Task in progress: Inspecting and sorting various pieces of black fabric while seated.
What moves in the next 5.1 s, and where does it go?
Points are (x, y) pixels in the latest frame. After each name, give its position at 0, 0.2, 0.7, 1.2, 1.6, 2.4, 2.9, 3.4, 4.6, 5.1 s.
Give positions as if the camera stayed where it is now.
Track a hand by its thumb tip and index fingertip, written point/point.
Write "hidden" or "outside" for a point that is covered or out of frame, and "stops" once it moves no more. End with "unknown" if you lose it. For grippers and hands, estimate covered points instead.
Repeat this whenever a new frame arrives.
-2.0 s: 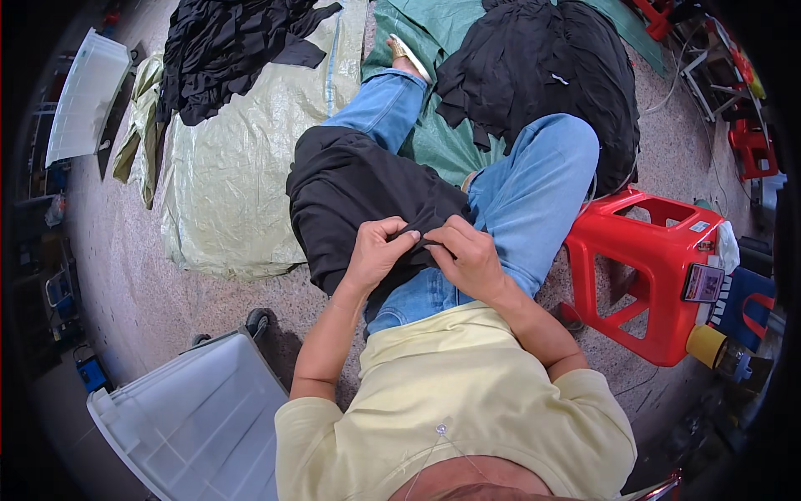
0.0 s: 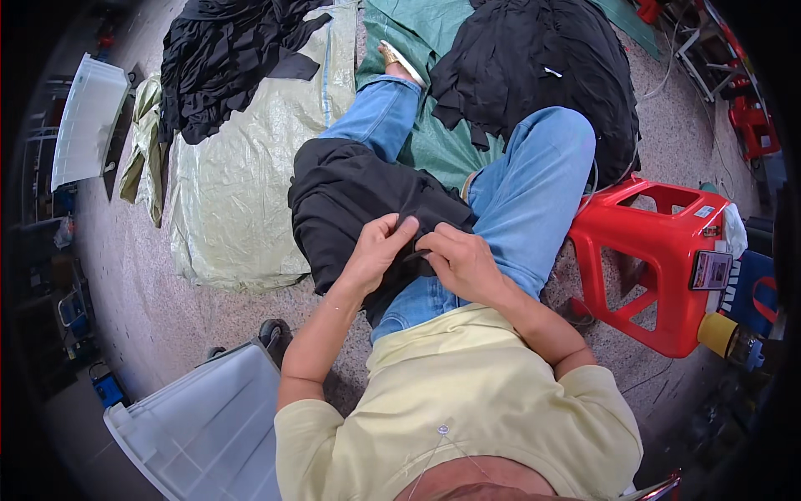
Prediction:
black buttoned shirt: (369, 210) (372, 209) (351, 216) (348, 214) (344, 216) (345, 215) (347, 217) (357, 223) (173, 81) hidden
black buttoned shirt: hidden hidden hidden hidden hidden hidden hidden hidden (313, 251) (372, 216)
left hand: (416, 222)/(414, 231) (421, 227)/(418, 238) (428, 228)/(425, 226) (431, 231)/(433, 231) (424, 225)/(428, 225) (426, 245)/(424, 252) (431, 259)/(401, 261) (415, 256)/(399, 258) (103, 127)/(77, 111) (352, 216)/(341, 197)
right hand: (435, 256)/(423, 248) (431, 256)/(421, 251) (432, 263)/(425, 258) (431, 253)/(435, 243) (439, 243)/(440, 237) (435, 252)/(435, 244) (437, 257)/(434, 248) (428, 248)/(429, 245) outside (452, 199)/(430, 177)

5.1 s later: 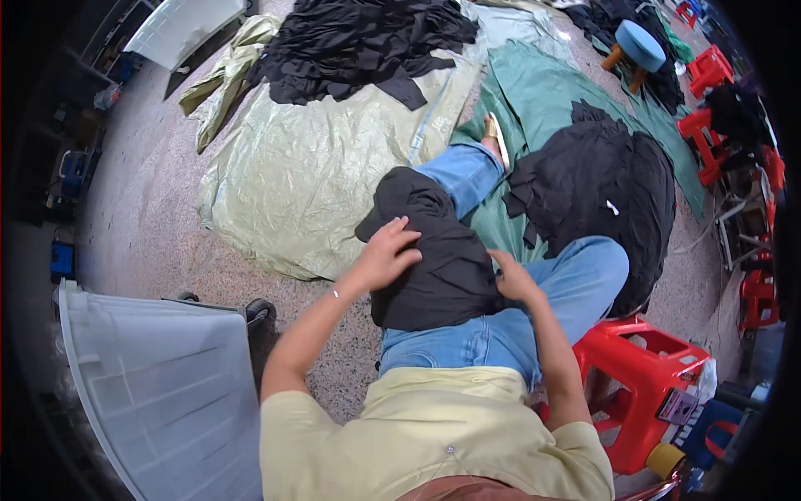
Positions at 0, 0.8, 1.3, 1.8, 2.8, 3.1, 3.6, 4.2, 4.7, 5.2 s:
black buttoned shirt: (434, 261) (486, 279) (462, 293) (501, 277) (467, 271) (429, 262) (424, 260) (424, 259) (425, 262) (430, 265)
left hand: (414, 251)/(411, 230) (407, 272)/(415, 250) (384, 304)/(390, 240) (486, 270)/(486, 260) (489, 234)/(482, 232) (489, 272)/(487, 274) (473, 289)/(471, 295) (471, 305)/(472, 300) (473, 306)/(473, 304) (472, 300)/(468, 312)
right hand: (493, 276)/(484, 249) (569, 265)/(580, 259) (548, 275)/(549, 261) (588, 240)/(592, 221) (487, 286)/(499, 284) (496, 295)/(499, 288) (485, 303)/(487, 296) (485, 305)/(489, 301) (483, 300)/(483, 301) (453, 329)/(461, 326)

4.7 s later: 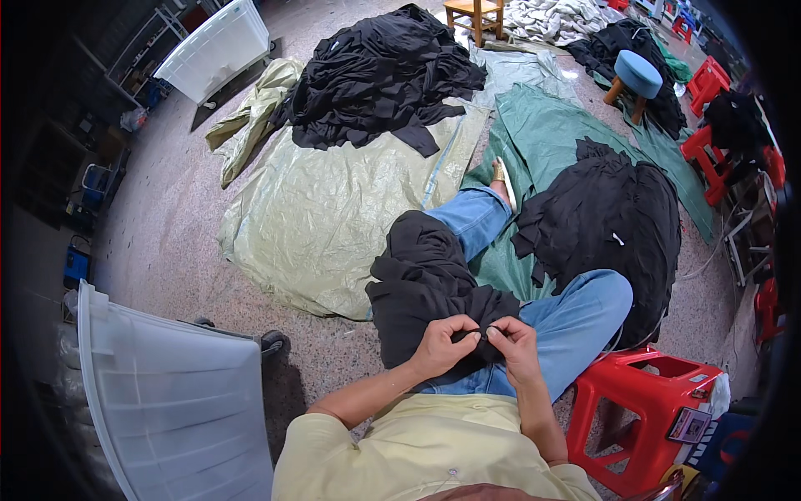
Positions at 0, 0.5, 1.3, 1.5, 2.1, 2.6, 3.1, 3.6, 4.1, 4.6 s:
left hand: (478, 336)/(478, 335) (477, 332)/(474, 344) (482, 333)/(478, 343) (485, 313)/(484, 319) (483, 303)/(484, 308) (481, 325)/(478, 331) (480, 333)/(478, 337) (477, 347)/(478, 339) (483, 341)/(483, 339) (487, 336)/(480, 351)
right hand: (487, 331)/(487, 332) (457, 356)/(465, 353) (454, 357)/(457, 350) (460, 351)/(463, 347) (480, 344)/(486, 337) (491, 337)/(494, 330) (488, 340)/(491, 333) (488, 342)/(492, 337) (490, 332)/(489, 336) (466, 359)/(468, 355)

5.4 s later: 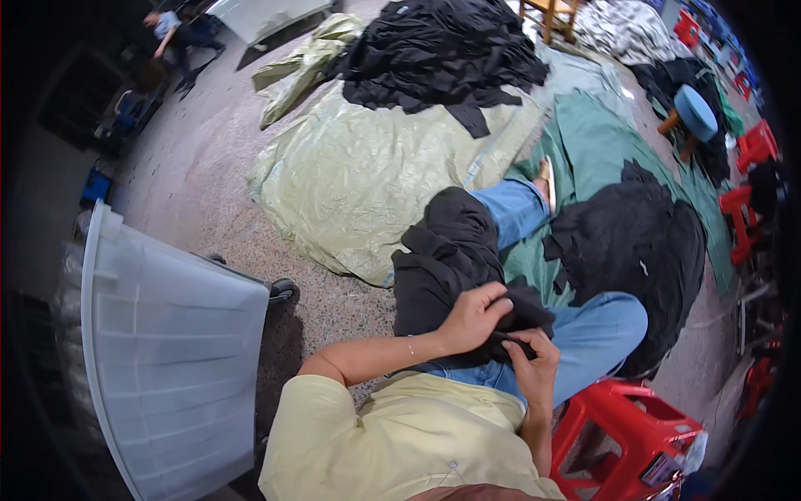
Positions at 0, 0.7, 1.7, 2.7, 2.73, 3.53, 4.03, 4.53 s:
black buttoned shirt: (451, 282) (483, 281) (479, 284) (477, 284) (478, 283) (591, 282) hidden hidden
black buttoned shirt: hidden hidden hidden hidden hidden (485, 305) (485, 305) (465, 278)
left hand: (508, 302)/(504, 302) (504, 314)/(497, 321) (495, 323)/(486, 327) (492, 321)/(489, 329) (494, 318)/(490, 327) (416, 189)/(452, 171) (448, 203)/(446, 185) (452, 294)/(457, 274)
right hand: (510, 341)/(513, 335) (507, 331)/(516, 325) (502, 338)/(510, 329) (496, 326)/(499, 317) (498, 324)/(504, 309) (718, 288)/(740, 272) (509, 260)/(513, 224) (508, 317)/(504, 305)

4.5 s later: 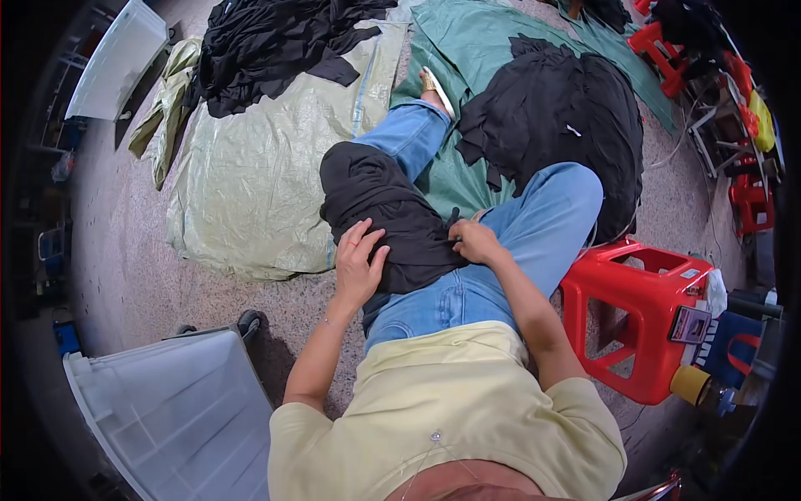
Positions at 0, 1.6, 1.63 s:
left hand: (386, 251)/(381, 230) (330, 228)/(320, 202) (344, 239)/(339, 215)
right hand: (458, 244)/(449, 233) (441, 165)/(444, 146) (441, 184)/(442, 163)

